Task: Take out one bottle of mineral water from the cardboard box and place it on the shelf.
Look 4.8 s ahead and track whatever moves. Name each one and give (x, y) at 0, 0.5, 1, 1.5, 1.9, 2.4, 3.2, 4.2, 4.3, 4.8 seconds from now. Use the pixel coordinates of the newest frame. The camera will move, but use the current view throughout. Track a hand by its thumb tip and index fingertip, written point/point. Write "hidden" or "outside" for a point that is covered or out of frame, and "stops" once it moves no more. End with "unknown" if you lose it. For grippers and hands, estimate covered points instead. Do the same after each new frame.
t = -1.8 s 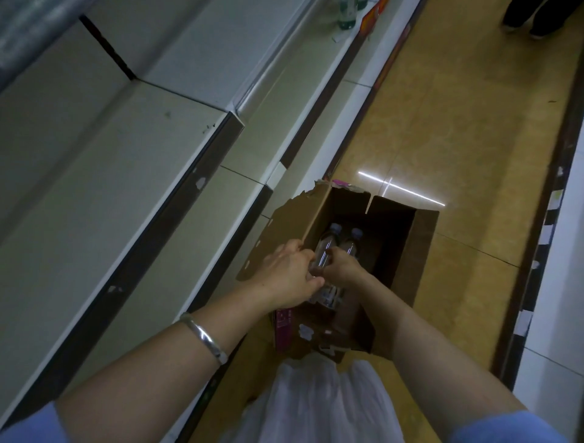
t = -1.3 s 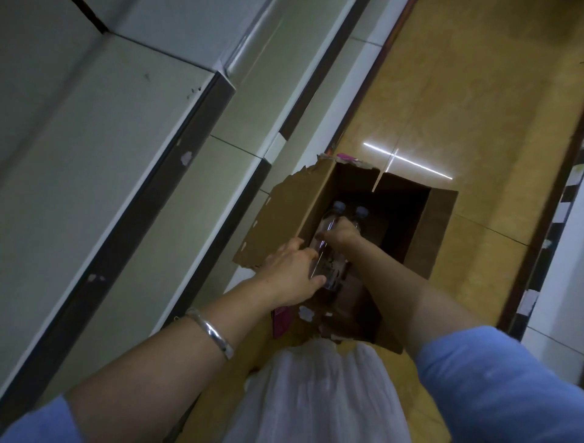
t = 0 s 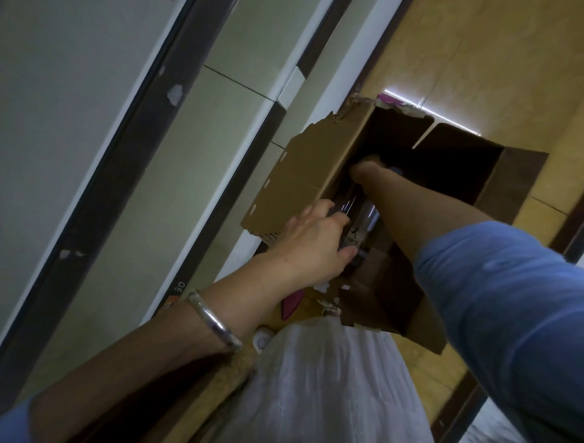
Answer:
clear mineral water bottle with yellow label: (346, 206) (345, 207) (344, 207) (343, 211) (345, 218) (343, 224) hidden hidden hidden hidden
left hand: (357, 245)/(348, 210) (358, 242)/(347, 208) (358, 250)/(346, 218) (350, 260)/(338, 225) (346, 264)/(333, 214) (342, 278)/(323, 163) (290, 391)/(270, 137) unknown

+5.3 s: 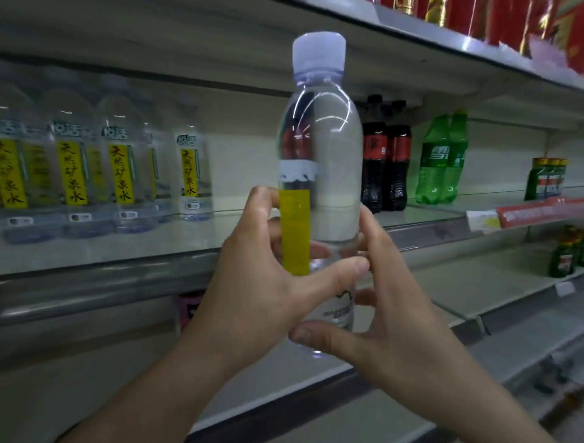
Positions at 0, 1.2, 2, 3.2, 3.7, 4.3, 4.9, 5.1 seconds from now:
clear mineral water bottle with yellow label: (320, 201) (215, 141) (193, 164) (178, 162) (174, 160) (176, 161) (172, 158) (172, 159)
left hand: (373, 272)/(325, 203) (222, 183)/(210, 133) (217, 178)/(169, 139) (172, 193)/(160, 176) (172, 193)/(162, 180) (175, 198)/(168, 185) (184, 196)/(171, 187) (182, 199)/(171, 189)
right hand: (290, 346)/(339, 194) (197, 216)/(203, 163) (160, 209)/(192, 178) (173, 207)/(175, 190) (166, 207)/(174, 187) (171, 208)/(176, 187) (169, 208)/(185, 182) (172, 207)/(184, 190)

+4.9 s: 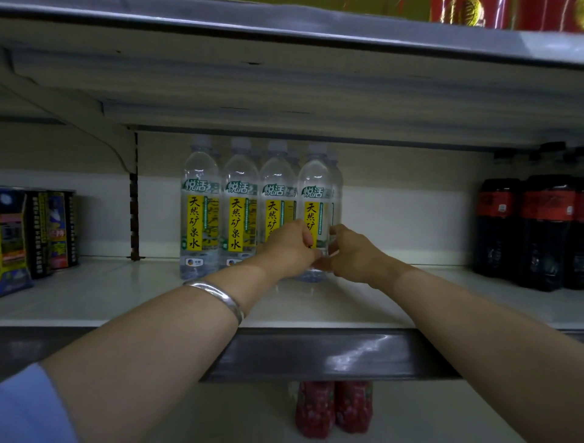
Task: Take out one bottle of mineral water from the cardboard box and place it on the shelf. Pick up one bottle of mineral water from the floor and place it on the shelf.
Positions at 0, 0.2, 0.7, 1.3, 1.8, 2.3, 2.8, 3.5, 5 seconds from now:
left hand: (322, 251)/(314, 243) (321, 255)/(314, 245) (318, 260)/(314, 248) (315, 255)/(315, 249) (342, 243)/(341, 242) (383, 262)/(376, 253) (436, 317)/(433, 295) outside/(583, 388) unknown
right hand: (307, 262)/(319, 235) (309, 261)/(318, 243) (316, 268)/(327, 253) (316, 264)/(326, 246) (327, 268)/(337, 249) (357, 279)/(362, 280) (406, 328)/(400, 304) (521, 416)/(504, 375) outside

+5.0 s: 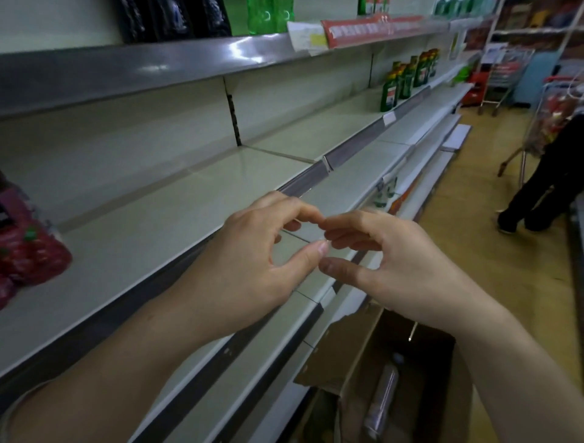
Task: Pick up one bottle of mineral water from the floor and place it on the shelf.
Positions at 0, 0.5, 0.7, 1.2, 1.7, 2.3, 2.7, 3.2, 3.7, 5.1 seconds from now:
clear mineral water bottle with yellow label: (383, 397) (383, 397) (383, 397) (383, 397) (383, 397) (383, 397) (383, 397) (383, 397) (384, 390) (392, 378)
left hand: (330, 241)/(334, 221) (368, 257)/(370, 240) (383, 267)/(383, 251) (394, 299)/(395, 284) (400, 326)/(398, 315) (400, 345)/(395, 335) (389, 356)/(384, 349) (382, 370)/(377, 359) (386, 374)/(379, 363) (385, 378)/(377, 371)
right hand: (315, 261)/(313, 217) (350, 274)/(350, 239) (365, 283)/(364, 253) (383, 318)/(384, 296) (396, 343)/(396, 324) (396, 362)/(399, 347) (383, 378)/(394, 369) (373, 385)/(395, 386) (371, 398)/(397, 403) (373, 383)/(384, 387)

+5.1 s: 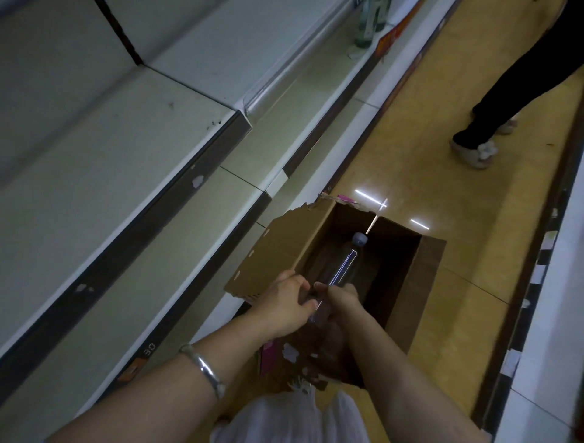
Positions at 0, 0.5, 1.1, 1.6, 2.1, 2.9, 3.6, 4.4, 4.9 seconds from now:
clear mineral water bottle with yellow label: (337, 279) (342, 272) (334, 268) (320, 245) (264, 207) outside hidden hidden hidden
left hand: (318, 297)/(312, 284) (312, 290)/(306, 266) (313, 308)/(310, 250) (303, 318)/(295, 230) (263, 310)/(261, 227) (95, 379)/(40, 257) unknown
right hand: (314, 285)/(326, 288) (316, 285)/(325, 282) (306, 292)/(322, 268) (286, 285)/(307, 244) (221, 289)/(245, 219) outside unknown

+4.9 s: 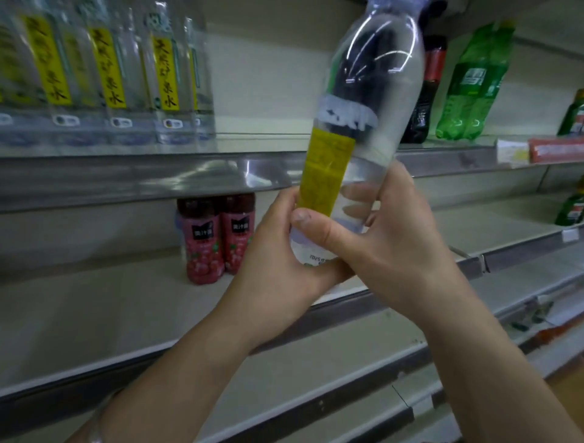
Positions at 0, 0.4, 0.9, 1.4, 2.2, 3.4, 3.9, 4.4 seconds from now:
clear mineral water bottle with yellow label: (359, 128) (291, 61) outside outside outside outside stops
left hand: (361, 261)/(344, 202) (326, 192)/(302, 159) (224, 91)/(210, 49) (117, 91)/(109, 18) (49, 85)/(9, 29) outside outside outside
right hand: (290, 215)/(327, 171) (243, 141)/(282, 96) outside (56, 46)/outside outside outside outside outside

